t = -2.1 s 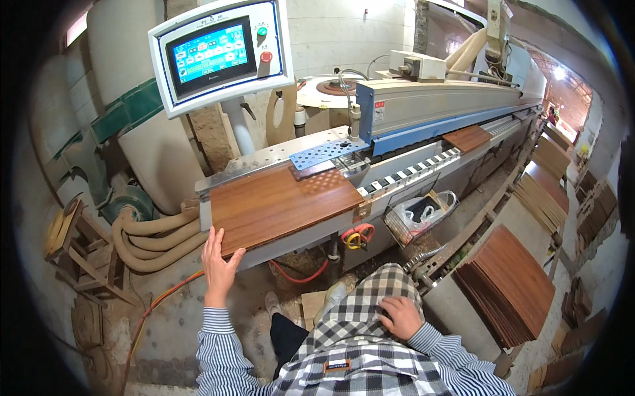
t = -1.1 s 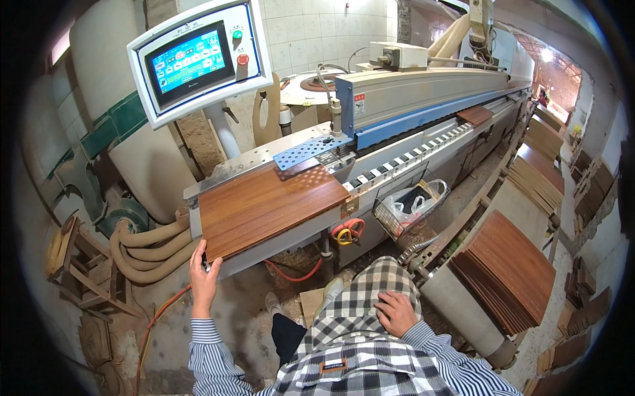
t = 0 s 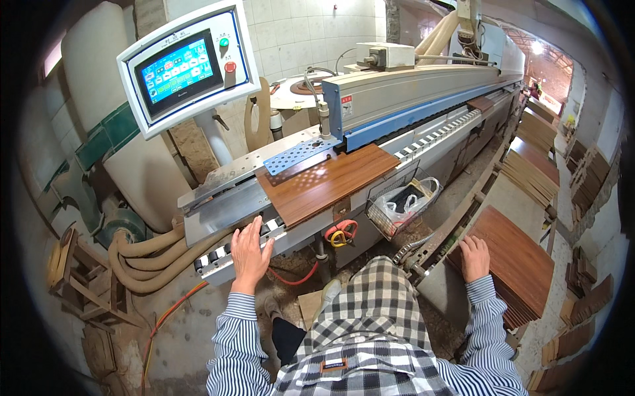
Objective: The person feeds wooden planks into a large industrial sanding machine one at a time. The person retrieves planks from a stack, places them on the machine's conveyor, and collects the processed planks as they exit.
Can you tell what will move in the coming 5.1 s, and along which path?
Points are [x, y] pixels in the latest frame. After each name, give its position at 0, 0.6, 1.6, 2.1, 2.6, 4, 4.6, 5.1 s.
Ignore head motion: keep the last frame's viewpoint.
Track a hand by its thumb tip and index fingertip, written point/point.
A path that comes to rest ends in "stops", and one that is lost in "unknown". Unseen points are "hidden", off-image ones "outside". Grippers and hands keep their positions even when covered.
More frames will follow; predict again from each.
brown wooden plank: [512, 257] [511, 258] [374, 234] [256, 216] [259, 212] [287, 199] [449, 117] [449, 117]
left hand: [271, 240]/[258, 216] [270, 241]/[259, 220] [301, 293]/[279, 261] [230, 269]/[210, 252] [225, 259]/[198, 240] [244, 252]/[220, 229] [359, 267]/[351, 202] unknown
right hand: [465, 254]/[463, 241] [507, 280]/[498, 285] [415, 260]/[410, 258] [326, 246]/[312, 250] [377, 312]/[378, 296] [399, 296]/[399, 282] [467, 259]/[465, 247] [507, 278]/[496, 283]

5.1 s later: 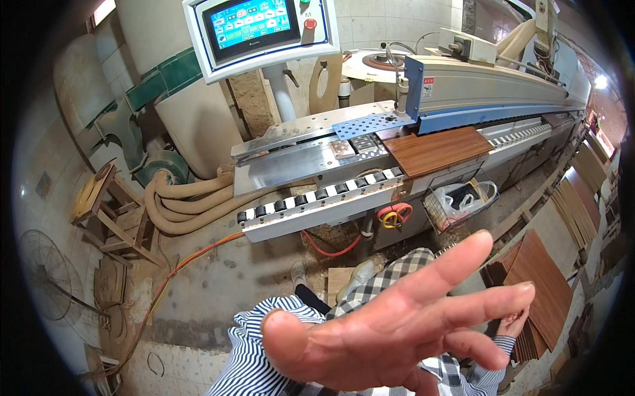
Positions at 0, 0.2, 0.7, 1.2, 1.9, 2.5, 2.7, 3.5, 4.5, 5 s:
brown wooden plank: [539, 287] [531, 282] [505, 269] [352, 205] [329, 173] [343, 170] [345, 171] [404, 165] [504, 139] [504, 139]
brown wooden plank: hidden hidden hidden [536, 287] [536, 287] [536, 287] [536, 287] [536, 287] [537, 285] [516, 292]
right hand: [529, 306]/[518, 308] [515, 307]/[505, 309] [512, 307]/[510, 300] [368, 227]/[364, 226] [406, 309]/[408, 295] [405, 306]/[407, 293] [405, 305]/[407, 293] [418, 301]/[420, 287] [513, 305]/[503, 308] [518, 319]/[510, 317]

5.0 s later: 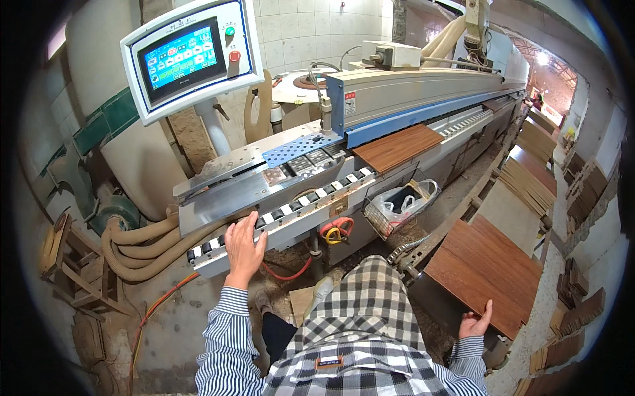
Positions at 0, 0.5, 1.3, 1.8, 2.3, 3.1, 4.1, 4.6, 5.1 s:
brown wooden plank: [481, 275] [404, 236] [256, 201] [258, 201] [262, 200] [290, 192] [473, 110] stops
brown wooden plank: [511, 252] [511, 252] [511, 252] [511, 252] [511, 252] [511, 252] [511, 252] [484, 271] [451, 260]
left hand: [265, 234]/[255, 212] [303, 281]/[283, 243] [228, 251]/[207, 232] [226, 250]/[201, 230] [217, 255]/[199, 235] [240, 243]/[222, 221] [277, 234]/[269, 208] [278, 234]/[269, 208] [283, 259]/[270, 231]
right hand: [491, 299]/[483, 299] [430, 270]/[425, 267] [353, 292]/[352, 277] [372, 311]/[370, 299] unknown

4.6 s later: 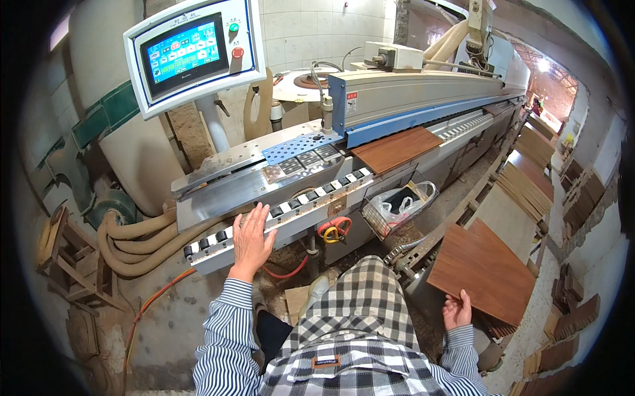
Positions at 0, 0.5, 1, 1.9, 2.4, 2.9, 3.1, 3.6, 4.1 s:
brown wooden plank: [481, 272] [449, 260] [280, 229] [253, 200] [258, 199] [265, 196] [282, 189] [427, 130] [427, 130]
brown wooden plank: [501, 247] [501, 247] [501, 247] [501, 247] [501, 247] [501, 247] [501, 247] [496, 268] [492, 270]
left hand: [274, 232]/[267, 206] [279, 257]/[267, 229] [265, 293]/[236, 264] [221, 247]/[192, 225] [208, 255]/[190, 233] [210, 254]/[192, 230] [224, 247]/[206, 223] [272, 229]/[260, 203] [271, 233]/[263, 208]
right hand: [465, 289]/[458, 291] [468, 293]/[466, 289] [322, 242]/[316, 243] [364, 307]/[363, 296] [364, 306]/[363, 296] [363, 306]/[362, 296] [363, 307]/[363, 296] [441, 263]/[445, 246] [437, 296]/[439, 286]

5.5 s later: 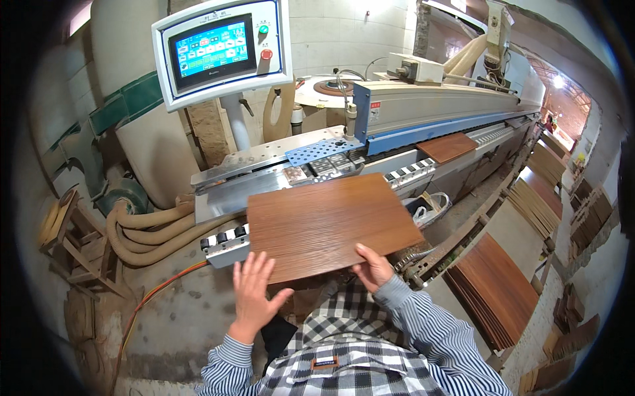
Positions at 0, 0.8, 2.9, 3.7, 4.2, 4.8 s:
brown wooden plank: [330, 225] [287, 197] [505, 134] stops
brown wooden plank: [499, 284] [499, 284] [501, 284] [477, 295] [432, 257] [284, 205]
left hand: [290, 291]/[271, 260] [243, 242]/[220, 221] [288, 231]/[279, 204] [287, 233]/[279, 207] [313, 276]/[299, 241] [241, 256]/[221, 234]
right hand: [360, 245]/[354, 244] [372, 317]/[373, 304] [458, 279]/[460, 268] [473, 314]/[465, 313] [454, 294]/[451, 290] [336, 242]/[323, 238]

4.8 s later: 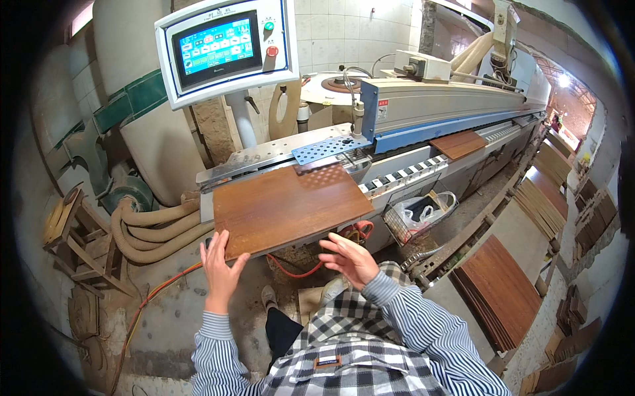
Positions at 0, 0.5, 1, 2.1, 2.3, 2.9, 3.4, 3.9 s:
brown wooden plank: [290, 206] [292, 194] [300, 194] [370, 185] [474, 152] stops
brown wooden plank: [502, 285] [502, 285] [502, 285] [502, 285] [502, 285] [502, 285] [495, 292] [466, 277]
left hand: [246, 255]/[226, 234] [246, 241]/[218, 218] [239, 244]/[217, 220] [263, 233]/[249, 211] [282, 228]/[273, 206] [277, 229]/[274, 209] [278, 229]/[274, 209] [283, 251]/[277, 229]
right hand: [342, 241]/[329, 237] [381, 315]/[385, 298] [382, 313]/[385, 297] [382, 311]/[384, 297] [413, 291]/[415, 279] [449, 304]/[453, 294] [470, 307]/[463, 309] [475, 311]/[472, 308]

